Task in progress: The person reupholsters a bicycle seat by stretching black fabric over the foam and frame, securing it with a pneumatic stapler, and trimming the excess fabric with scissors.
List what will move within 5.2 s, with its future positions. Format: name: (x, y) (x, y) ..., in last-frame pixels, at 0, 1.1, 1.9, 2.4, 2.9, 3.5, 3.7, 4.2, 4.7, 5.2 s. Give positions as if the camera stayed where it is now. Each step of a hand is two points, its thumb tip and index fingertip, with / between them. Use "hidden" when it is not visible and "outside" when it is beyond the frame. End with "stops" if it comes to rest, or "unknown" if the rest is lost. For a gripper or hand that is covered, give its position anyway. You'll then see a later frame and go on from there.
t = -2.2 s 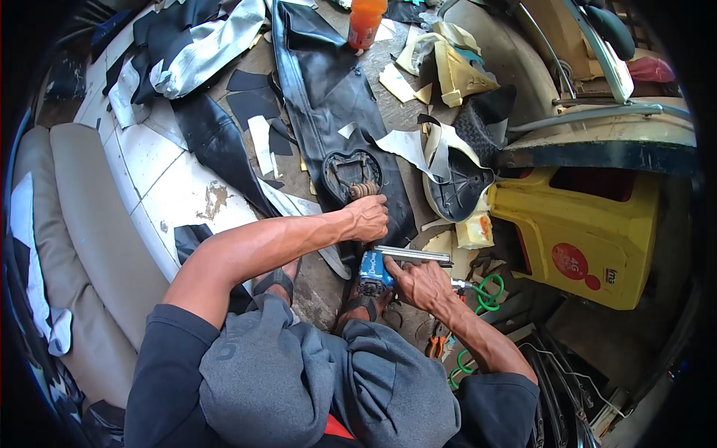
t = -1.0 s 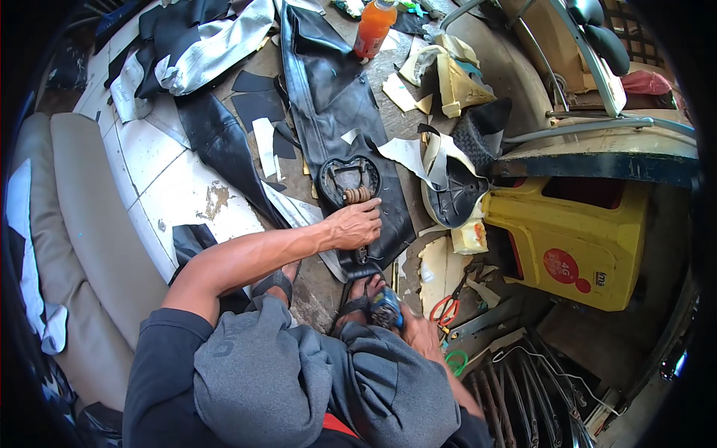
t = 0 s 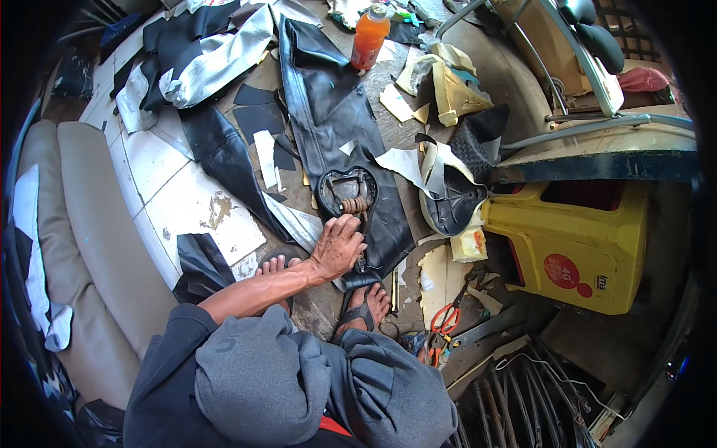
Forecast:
black bicycle seat with rusty spring: (352, 206) (351, 206) (369, 231) (358, 231) (347, 181) stops
left hand: (363, 248)/(358, 238) (329, 217)/(333, 210) (334, 191)/(334, 155) (323, 181)/(338, 176) (326, 149)/(349, 155) (356, 225)/(362, 204) (350, 247)/(365, 231) (349, 247)/(366, 232) (353, 251)/(368, 233) (352, 245)/(365, 232)
right hand: (402, 359)/(415, 347) (384, 282)/(387, 269) (403, 238)/(375, 226) (385, 237)/(359, 221) (370, 237)/(379, 221) (369, 249)/(370, 241) (369, 251)/(370, 244) (366, 245)/(368, 253) (364, 248)/(362, 262) (354, 251)/(356, 259)

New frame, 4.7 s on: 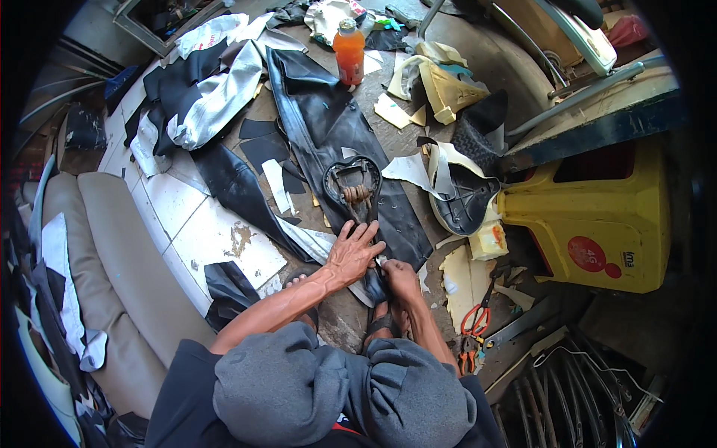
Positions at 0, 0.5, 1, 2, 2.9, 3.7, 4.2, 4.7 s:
left hand: (371, 264)/(383, 244) (369, 258)/(380, 243) (369, 262)/(381, 254) (369, 254)/(368, 247) (371, 253)/(373, 251) (368, 266)/(371, 260) (366, 266)/(382, 250) (372, 261)/(387, 252)
right hand: (382, 259)/(382, 273) (371, 264)/(376, 272) (374, 257)/(376, 264) (388, 302)/(400, 300) (389, 298)/(399, 299) (422, 308)/(431, 302) (379, 260)/(384, 269) (380, 260)/(384, 268)

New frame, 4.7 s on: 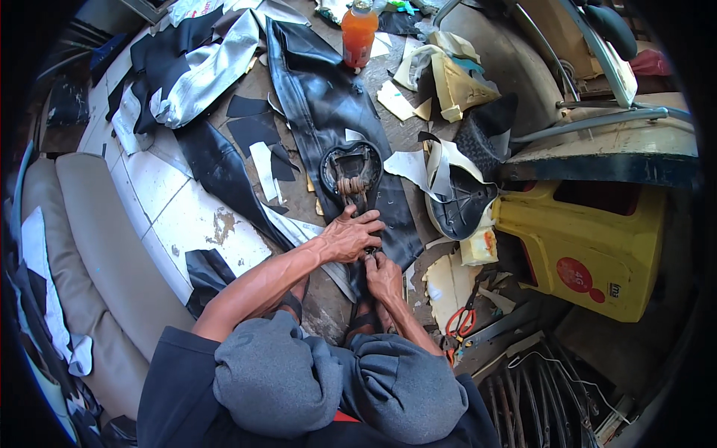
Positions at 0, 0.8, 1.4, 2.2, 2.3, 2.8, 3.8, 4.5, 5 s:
black bicycle seat with rusty spring: (352, 186) (356, 183) (357, 183) (356, 181) (357, 181) (356, 181) (370, 204) (371, 213) (372, 213)
slim yellow utility knife: (403, 294) (403, 294) (403, 294) (407, 285) (407, 286) (421, 297) (416, 307) stops
left hand: (360, 253)/(376, 245) (367, 251)/(370, 248) (366, 253)/(371, 242) (369, 255)/(375, 246) (369, 254)/(375, 246) (353, 237)/(348, 224) (350, 210)/(347, 191) (355, 238)/(350, 223) (351, 237)/(348, 223)
right hand: (369, 254)/(371, 261) (415, 318)/(417, 321) (369, 304)/(378, 306) (403, 296)/(417, 285) (404, 296)/(417, 286) (412, 306)/(422, 299) (368, 251)/(376, 236) (399, 254)/(402, 248) (425, 323)/(432, 316)

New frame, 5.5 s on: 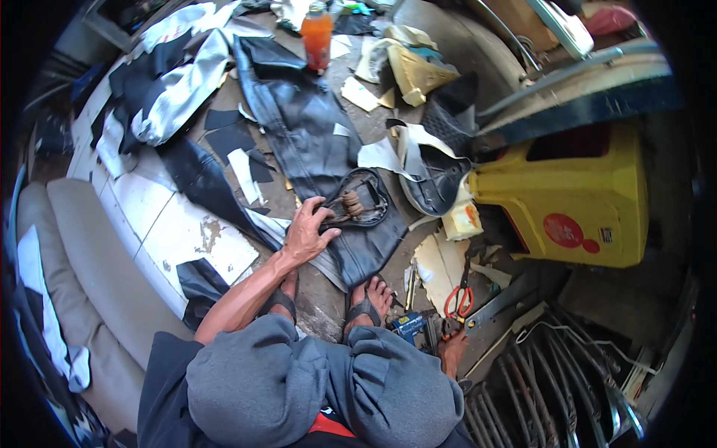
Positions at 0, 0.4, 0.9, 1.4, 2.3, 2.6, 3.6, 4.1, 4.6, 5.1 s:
black bicycle seat with rusty spring: (352, 204) (356, 203) (355, 202) (357, 202) (341, 192) (341, 193) (333, 197) (346, 208) (339, 205) (344, 211)
orange-handled pliers: (450, 330) (456, 309) (373, 232) (372, 222) (457, 244) (421, 255) (401, 252) (382, 229) stops
left hand: (336, 233)/(330, 214) (343, 230)/(337, 216) (343, 231)/(338, 218) (344, 232)/(341, 218) (314, 174)/(321, 169) (308, 174)/(320, 167) (297, 178)/(320, 167) (317, 191)/(332, 185) (306, 183)/(322, 175) (320, 194)/(328, 189)
right hand: (443, 342)/(460, 334) (449, 323)/(458, 313) (388, 239)/(390, 231) (399, 227)/(383, 219) (400, 232)/(412, 211) (387, 228)/(398, 207) (398, 265)/(409, 245) (388, 250)/(383, 239) (382, 248)/(381, 239) (383, 252)/(383, 245)

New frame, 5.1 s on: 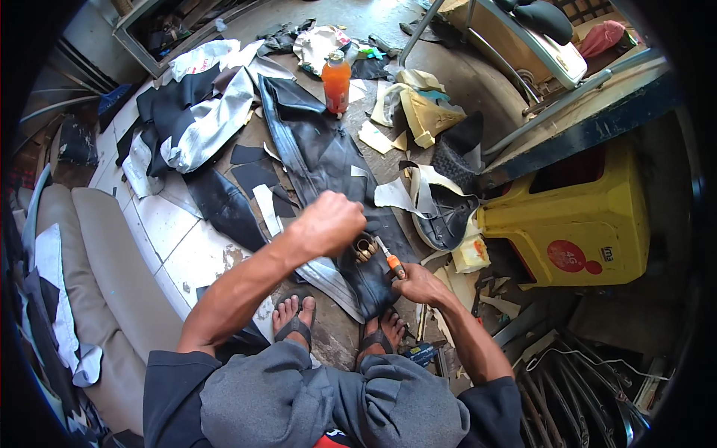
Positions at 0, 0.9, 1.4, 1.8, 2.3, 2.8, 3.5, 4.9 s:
black bicycle seat with rusty spring: (361, 245) (348, 237) (364, 244) (351, 239) (356, 238) (362, 245) (356, 246) (367, 244)
orange-handled pliers: (392, 261) (379, 254) (391, 260) (385, 255) (387, 257) (389, 254) (389, 259) (375, 267)
left hand: (339, 230)/(347, 226) (310, 224)/(332, 210) (335, 233)/(344, 226) (319, 225)/(336, 215) (321, 226)/(340, 214) (333, 227)/(344, 221) (327, 221)/(346, 217) (336, 227)/(346, 221)
right hand: (396, 284)/(396, 279) (381, 275)/(375, 264) (393, 282)/(392, 279) (390, 277)/(383, 270) (388, 276)/(384, 267) (396, 276)/(401, 281) (393, 281)/(397, 280) (380, 290)/(387, 282)

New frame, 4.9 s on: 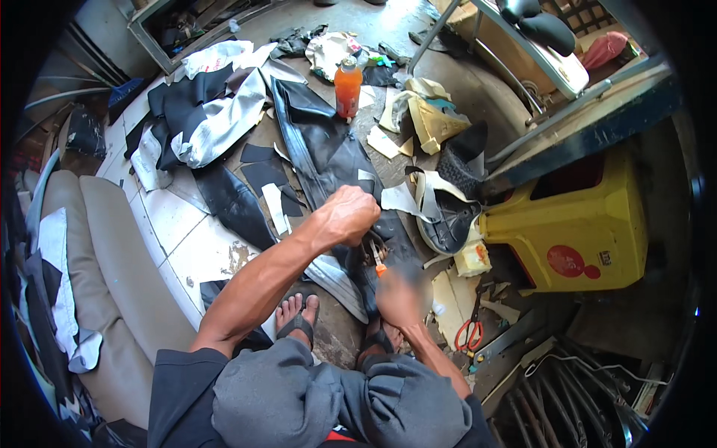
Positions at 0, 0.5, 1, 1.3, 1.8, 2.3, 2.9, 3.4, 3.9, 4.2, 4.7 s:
black bicycle seat with rusty spring: (373, 244) (381, 248) (380, 249) (373, 247) (373, 248) (369, 249) (373, 256) (374, 258) (380, 253) (380, 260) (368, 267)
orange-handled pliers: (380, 268) (384, 277) (392, 276) (389, 279) (405, 309) (376, 272) (379, 282) (380, 284) (395, 278) (390, 258) (366, 254)
left hand: (344, 226)/(354, 221) (350, 233)/(355, 225) (351, 229)/(357, 222) (343, 226)/(352, 219) (334, 257)/(339, 229) (331, 261)/(336, 234) (338, 268)/(342, 240) (347, 275)/(350, 262) (354, 268)/(350, 259) (356, 274)/(352, 263) (357, 277)/(355, 265)
right hand: (384, 290)/(391, 283) (385, 293)/(391, 289) (393, 293)/(401, 286) (394, 294)/(403, 285) (408, 326)/(408, 308) (391, 287)/(383, 273) (394, 294)/(386, 280) (392, 300)/(387, 288) (412, 292)/(409, 283) (401, 264)/(401, 263) (383, 262)/(385, 251)

